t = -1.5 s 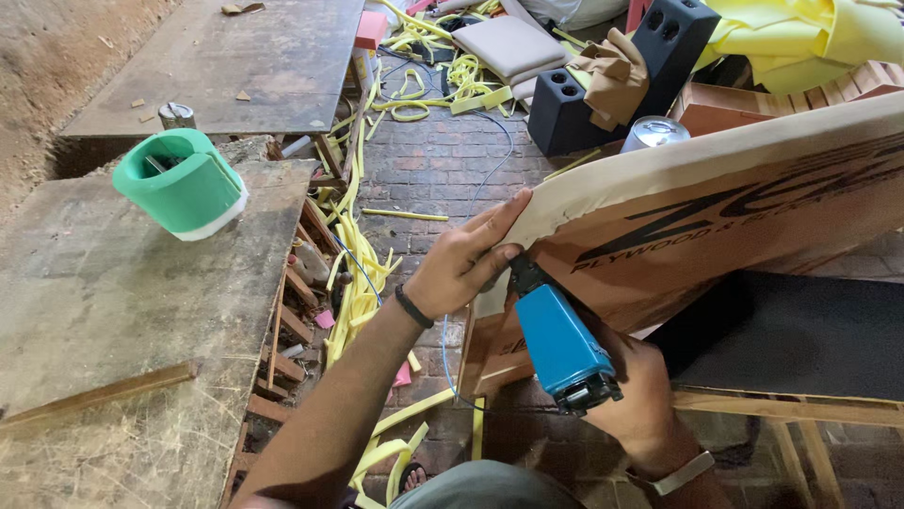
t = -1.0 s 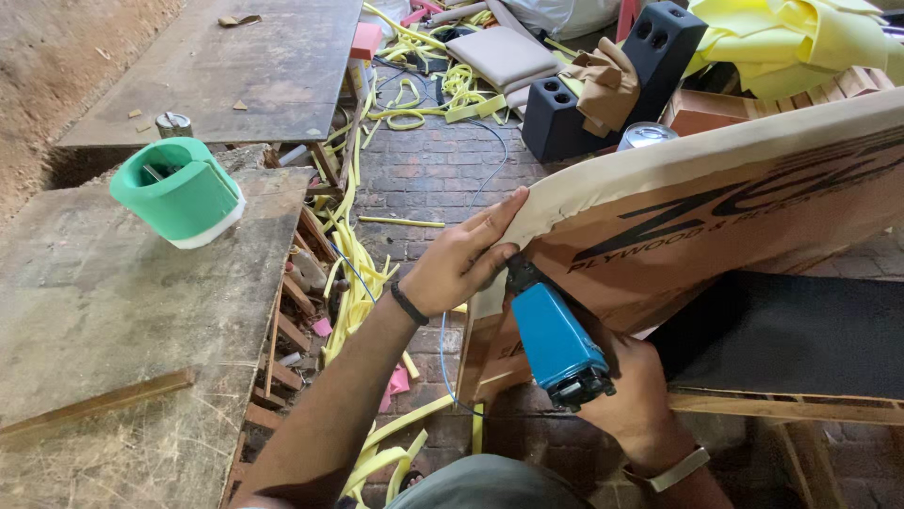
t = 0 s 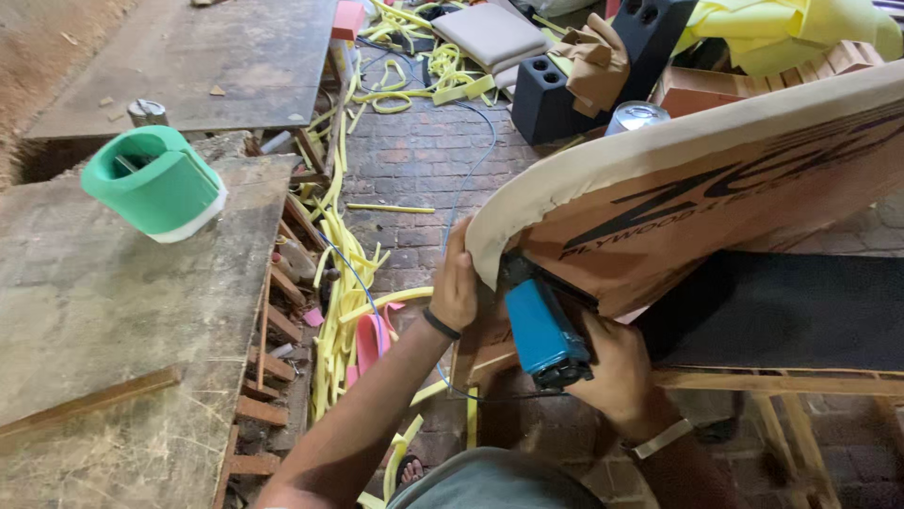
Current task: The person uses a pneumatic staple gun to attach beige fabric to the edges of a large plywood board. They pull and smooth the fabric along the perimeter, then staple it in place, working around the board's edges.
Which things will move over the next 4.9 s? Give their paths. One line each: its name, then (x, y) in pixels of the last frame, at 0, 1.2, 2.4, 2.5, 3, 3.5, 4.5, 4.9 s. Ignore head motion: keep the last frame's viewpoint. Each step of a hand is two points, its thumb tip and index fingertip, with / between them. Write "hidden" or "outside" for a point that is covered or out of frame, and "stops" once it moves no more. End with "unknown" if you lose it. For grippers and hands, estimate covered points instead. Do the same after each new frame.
blue pneumatic staple gun: (542, 325) (472, 336) (460, 342) (463, 347) (479, 349) (495, 344) (555, 340) (494, 347)
left hand: (465, 260)/(470, 221) (451, 271)/(429, 238) (430, 292)/(413, 259) (433, 292)/(414, 258) (413, 312)/(419, 265) (427, 310)/(445, 271) (505, 299)/(519, 262) (462, 276)/(481, 265)
right hand: (545, 355)/(566, 318) (475, 365)/(491, 309) (466, 379)/(478, 318) (468, 383)/(481, 323) (484, 382)/(503, 327) (504, 379)/(517, 327) (565, 369)/(574, 333) (504, 370)/(502, 354)

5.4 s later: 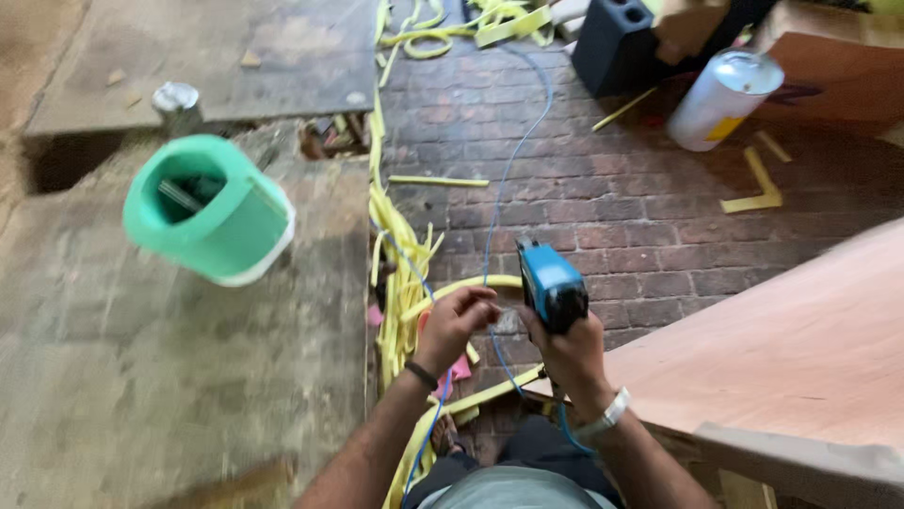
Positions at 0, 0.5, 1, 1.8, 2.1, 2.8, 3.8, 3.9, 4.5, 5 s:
blue pneumatic staple gun: (551, 284) (571, 131) (719, 106) (753, 103) (756, 103) (730, 46) (703, 32) (702, 34) (706, 58) (768, 53)
large tan fabric piece with grey backing: (688, 27) (688, 27) (688, 27) (688, 27) (688, 27) (688, 27) (688, 27) (688, 27) (683, 6) outside
narrow tan fabric scrap: hidden hidden hidden outside outside outside (614, 24) (623, 9) stops
left hand: (485, 304)/(493, 295) (543, 254)/(531, 203) (616, 173)/(628, 172) (690, 62)/(700, 69) (706, 19)/(711, 27) (659, 9)/(664, 10) (608, 38)/(602, 38) (630, 24)/(630, 27) (689, 13)/(689, 9) outside
right hand: (524, 312)/(536, 316) (540, 150)/(540, 164) (685, 109)/(683, 119) (724, 99)/(717, 119) (727, 104)/(726, 119) (719, 43)/(713, 56) (691, 27)/(687, 36) (689, 29)/(685, 38) (690, 51)/(684, 59) (745, 39)/(738, 58)

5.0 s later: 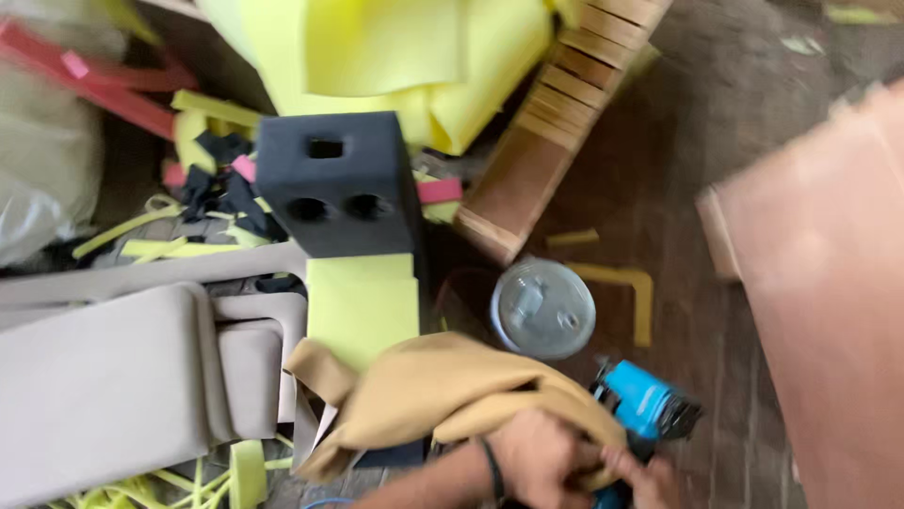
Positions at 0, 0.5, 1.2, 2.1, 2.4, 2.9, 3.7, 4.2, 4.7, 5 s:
blue pneumatic staple gun: (644, 402) outside outside outside outside outside outside outside hidden outside
large tan fabric piece with grey backing: (459, 393) outside outside outside outside outside outside outside outside outside
left hand: (580, 499)/(590, 462) (714, 443)/(722, 434) outside outside outside outside outside outside outside outside
right hand: (614, 434)/(610, 420) outside outside outside outside outside outside outside outside outside

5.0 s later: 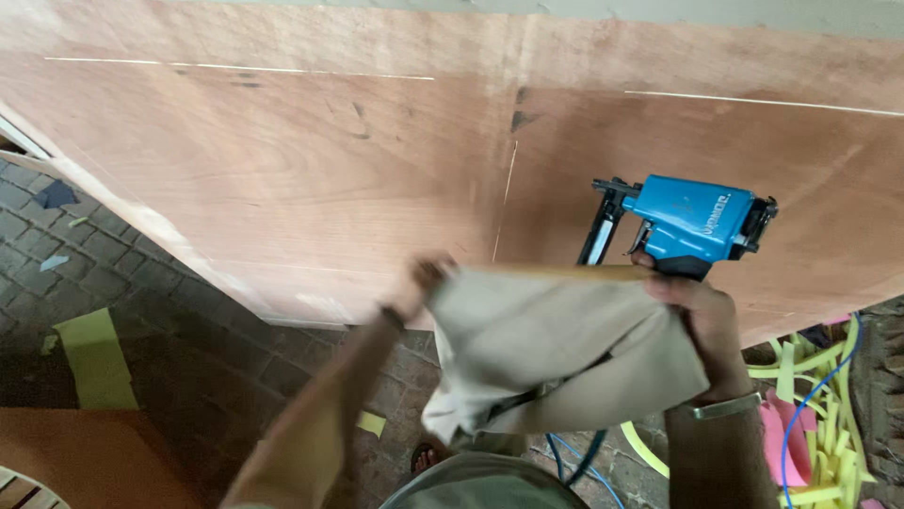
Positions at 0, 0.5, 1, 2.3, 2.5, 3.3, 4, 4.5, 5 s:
blue pneumatic staple gun: (691, 222) (667, 194) (680, 198) (665, 221) (662, 220) (678, 349) (584, 309) (528, 333) (535, 350)
large tan fabric piece with grey backing: (558, 346) (565, 298) (568, 286) (539, 310) (541, 330) (557, 279) (419, 293) (449, 408) (475, 405)
left hand: (430, 250)/(457, 265) (551, 279)/(577, 218) (530, 234)/(564, 200) (516, 162)/(494, 110) (559, 291)/(578, 252) (538, 232)/(555, 237) (264, 192)/(288, 189) (480, 356)/(480, 339) (490, 295)/(490, 286)
right hand: (658, 287)/(644, 263) (648, 235)/(594, 210) (642, 243)/(599, 210) (613, 263)/(607, 248) (616, 272)/(616, 247) (631, 364)/(638, 354) (537, 328)/(543, 317) (487, 360)/(498, 342) (500, 366)/(520, 346)

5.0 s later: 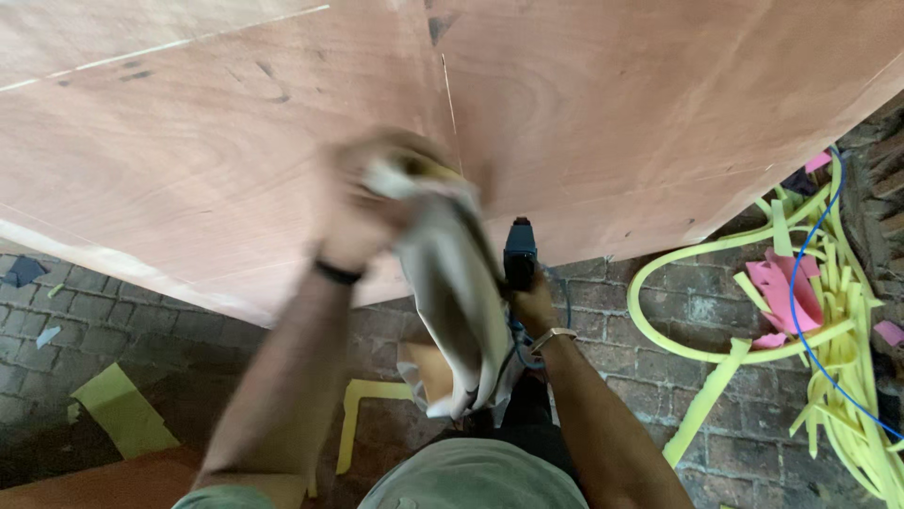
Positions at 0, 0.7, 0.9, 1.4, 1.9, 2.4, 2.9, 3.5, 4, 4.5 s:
blue pneumatic staple gun: (520, 254) (520, 239) (513, 263) (536, 218) (643, 312) (725, 273) (654, 280) (632, 286) stops
large tan fabric piece with grey backing: (455, 297) (461, 334) (467, 317) (424, 307) (450, 309) (574, 265) (616, 262) (600, 268) (559, 250) (548, 245)
left hand: (438, 184)/(433, 172) (495, 260)/(498, 247) (493, 207)/(495, 210) (351, 239)/(352, 234) (448, 247)/(447, 239) (585, 196)/(584, 185) (620, 227)/(619, 224) (606, 218)/(595, 207) (584, 169)/(581, 160) (554, 147)/(548, 144)
right hand: (492, 282)/(507, 258) (498, 283)/(493, 269) (481, 282)/(480, 268) (510, 249)/(519, 240) (660, 314)/(665, 312) (734, 306)/(736, 292) (671, 289)/(657, 278) (592, 260)/(576, 241) (571, 286)/(558, 278) (555, 263)/(538, 249)

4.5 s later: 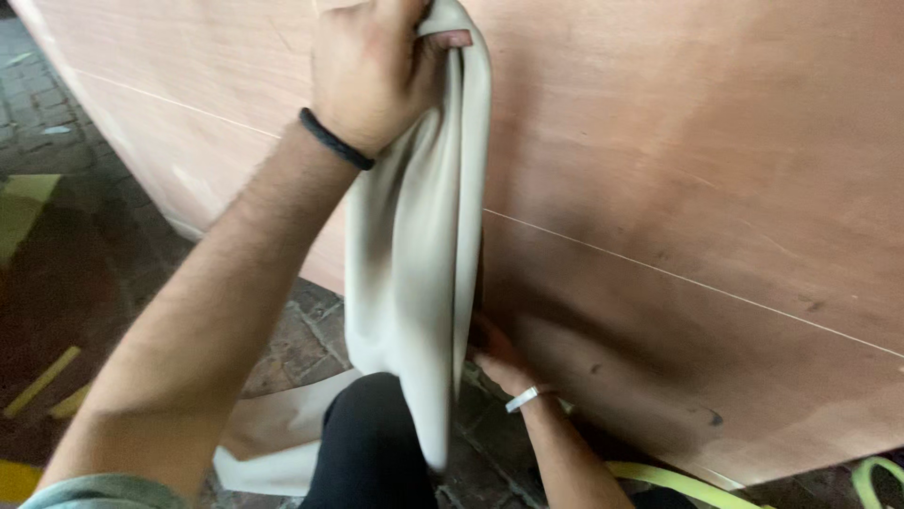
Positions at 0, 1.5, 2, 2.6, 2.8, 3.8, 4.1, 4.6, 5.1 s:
large tan fabric piece with grey backing: (412, 269) (451, 324) (501, 311) (550, 375) (560, 370) (744, 424) (767, 422) (806, 440) (770, 424)
left hand: (452, 31)/(434, 6) (469, 178)/(491, 155) (378, 138)/(377, 124) (512, 206)/(514, 205) (496, 201)/(485, 203) (591, 266)/(578, 265) (614, 263)/(597, 262) (691, 316)/(680, 281) (693, 316)/(674, 280)
right hand: (441, 337)/(444, 309) (513, 421)/(516, 402) (700, 306)/(713, 319) (706, 465)/(725, 456) (833, 449)/(833, 437) outside outside outside outside

